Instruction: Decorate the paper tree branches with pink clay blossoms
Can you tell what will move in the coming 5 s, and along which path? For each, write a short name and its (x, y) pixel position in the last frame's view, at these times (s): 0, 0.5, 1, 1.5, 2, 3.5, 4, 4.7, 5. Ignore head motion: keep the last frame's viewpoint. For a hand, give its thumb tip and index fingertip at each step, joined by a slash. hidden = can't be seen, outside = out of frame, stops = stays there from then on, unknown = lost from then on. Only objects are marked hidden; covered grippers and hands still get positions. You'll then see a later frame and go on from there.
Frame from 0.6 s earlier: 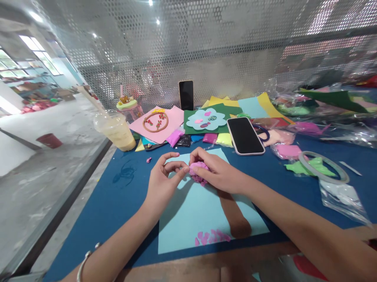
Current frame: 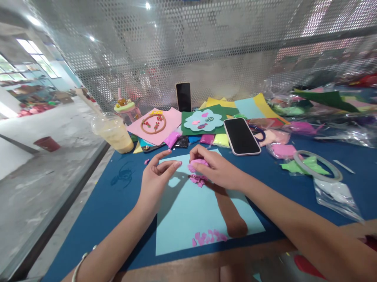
pink clay lump: (199, 164) (204, 156) (211, 155) (210, 159) (210, 159) hidden hidden hidden hidden
small pink clay blossom piece: (181, 163) (178, 160) (180, 157) (186, 159) (187, 160) (188, 154) (191, 156) stops
left hand: (182, 162)/(172, 153) (171, 163)/(169, 151) (169, 164)/(172, 151) (173, 166)/(176, 152) (174, 166)/(177, 152) (174, 167)/(179, 152) (177, 171)/(182, 153) stops
right hand: (193, 166)/(195, 165) (199, 155)/(201, 156) (199, 155)/(196, 153) (189, 162)/(189, 163) (196, 159)/(194, 162) (193, 160)/(196, 156) (195, 157)/(197, 158) (197, 155)/(197, 158) (199, 155)/(198, 158)

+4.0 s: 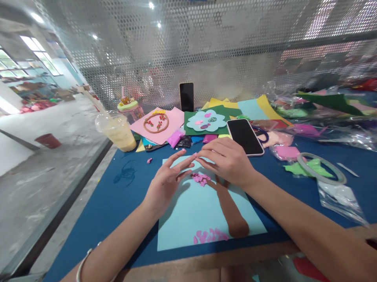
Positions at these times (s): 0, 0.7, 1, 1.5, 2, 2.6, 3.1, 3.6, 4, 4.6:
small pink clay blossom piece: (196, 155) (197, 155) (196, 155) (197, 154) (200, 155) (195, 162) (195, 162) (192, 164) stops
left hand: (181, 170)/(186, 152) (182, 170)/(187, 152) (182, 170)/(187, 153) (182, 170)/(186, 153) (186, 170)/(189, 155) (187, 168)/(191, 163) (190, 170)/(190, 166) (191, 172)/(191, 167) stops
right hand: (200, 156)/(201, 158) (201, 155)/(201, 158) (203, 154)/(202, 157) (202, 155)/(200, 157) (205, 153)/(203, 156) (200, 161)/(198, 164) (199, 162)/(198, 164) (196, 164)/(197, 165) stops

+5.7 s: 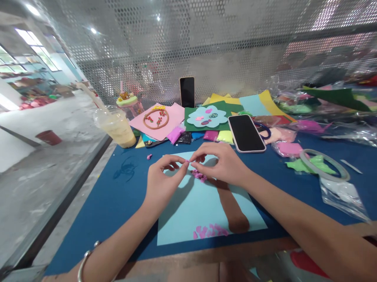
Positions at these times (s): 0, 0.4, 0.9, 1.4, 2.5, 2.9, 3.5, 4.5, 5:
small pink clay blossom piece: (189, 161) (190, 162) (189, 161) (210, 137) (211, 139) (211, 140) (213, 138) (215, 136) (215, 135)
left hand: (188, 163)/(187, 165) (189, 165)/(189, 165) (187, 164)/(189, 164) (191, 165)/(192, 160) (209, 150)/(209, 151) (207, 149)/(208, 151) (205, 138)/(205, 143) (207, 142)/(216, 137) (210, 141)/(215, 137)
right hand: (193, 165)/(192, 163) (193, 163)/(193, 164) (194, 163)/(193, 164) (210, 142)/(211, 143) (212, 141)/(212, 143) (212, 140)/(212, 143) (214, 138)/(215, 141) (217, 137)/(217, 138) (218, 138)/(215, 137)

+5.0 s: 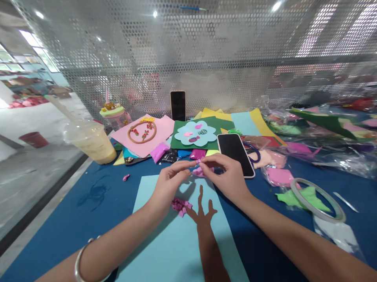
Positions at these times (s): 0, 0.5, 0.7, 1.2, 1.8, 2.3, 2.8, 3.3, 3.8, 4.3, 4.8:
left hand: (193, 170)/(199, 164) (194, 173)/(199, 165) (194, 174)/(200, 165) (193, 172)/(200, 166) (192, 173)/(200, 164) (192, 174)/(198, 162) (192, 175)/(200, 165) (192, 174)/(195, 173) (193, 174)/(194, 176) (191, 163)/(190, 167) (194, 162)/(195, 162)

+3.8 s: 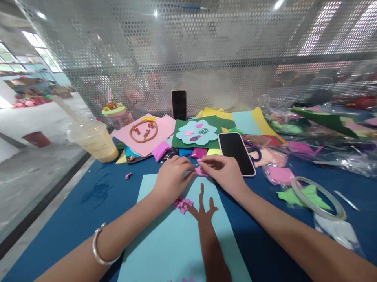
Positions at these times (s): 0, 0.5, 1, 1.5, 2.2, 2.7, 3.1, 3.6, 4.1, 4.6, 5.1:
small pink clay blossom piece: (199, 161) (199, 160) (202, 159) (199, 163) (200, 166) (201, 168) (201, 169) (201, 169) (202, 165) (201, 161) (200, 162)
left hand: (194, 172)/(195, 174) (192, 161)/(192, 165) (195, 160)/(197, 160) (201, 165)/(196, 166) (202, 168)/(196, 169) (206, 172)/(198, 172) (202, 173)/(199, 172) (202, 173)/(200, 173) (197, 168)/(196, 166) (194, 173)/(196, 173) (194, 170)/(195, 173)
right hand: (199, 164)/(199, 163) (199, 163)/(199, 162) (202, 161)/(202, 159) (200, 169)/(198, 165) (202, 172)/(199, 170) (203, 172)/(200, 173) (203, 172)/(201, 174) (201, 173)/(200, 174) (202, 170)/(202, 170) (200, 165)/(201, 163) (199, 166)/(200, 165)

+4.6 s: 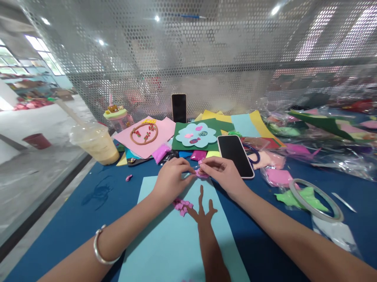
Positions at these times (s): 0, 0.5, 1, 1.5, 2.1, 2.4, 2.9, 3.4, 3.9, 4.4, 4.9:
left hand: (194, 175)/(195, 175) (194, 172)/(195, 175) (190, 162)/(195, 161) (194, 171)/(201, 162) (198, 175)/(205, 163) (203, 179)/(207, 162) (204, 182)/(208, 161) (198, 175)/(206, 164) (198, 176)/(207, 164) (192, 178)/(193, 175) (193, 175)/(193, 177)

